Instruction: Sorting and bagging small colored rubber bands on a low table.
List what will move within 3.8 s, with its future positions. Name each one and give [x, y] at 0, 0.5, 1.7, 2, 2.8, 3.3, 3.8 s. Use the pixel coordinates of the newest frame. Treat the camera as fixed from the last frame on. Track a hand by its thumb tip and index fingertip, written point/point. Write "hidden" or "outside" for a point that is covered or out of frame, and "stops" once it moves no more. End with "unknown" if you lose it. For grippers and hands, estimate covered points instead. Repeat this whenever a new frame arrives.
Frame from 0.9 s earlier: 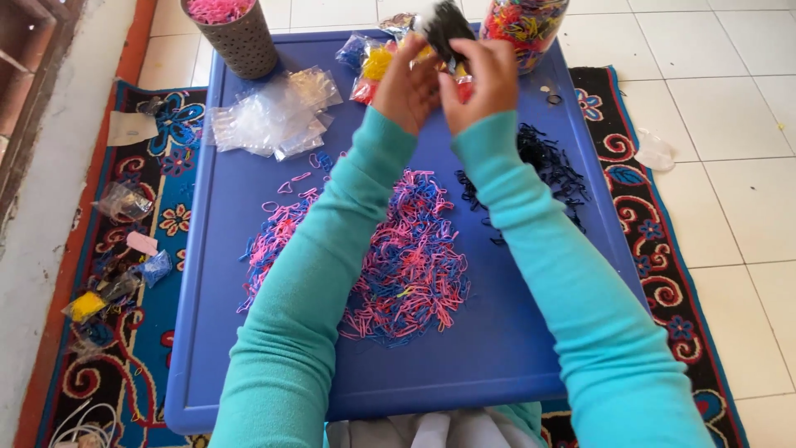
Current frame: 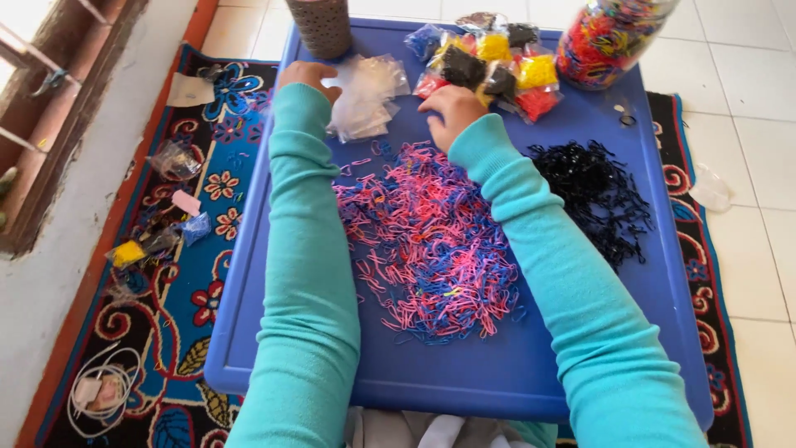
small clear plastic bag: hidden [363, 93] [443, 37] [576, 135] [607, 152] [596, 153] hidden
left hand: [333, 92]/[332, 74] [347, 85]/[345, 83] [382, 26]/outside [573, 218]/[549, 168] [586, 161]/[567, 173] [567, 163]/[546, 190] [567, 213]/[632, 157]
right hand: [433, 117]/[423, 110] [384, 100]/[374, 64] [465, 40]/[472, 43] [572, 161]/[586, 188] [603, 175]/[609, 200] [602, 167]/[587, 178] [576, 188]/[579, 193]

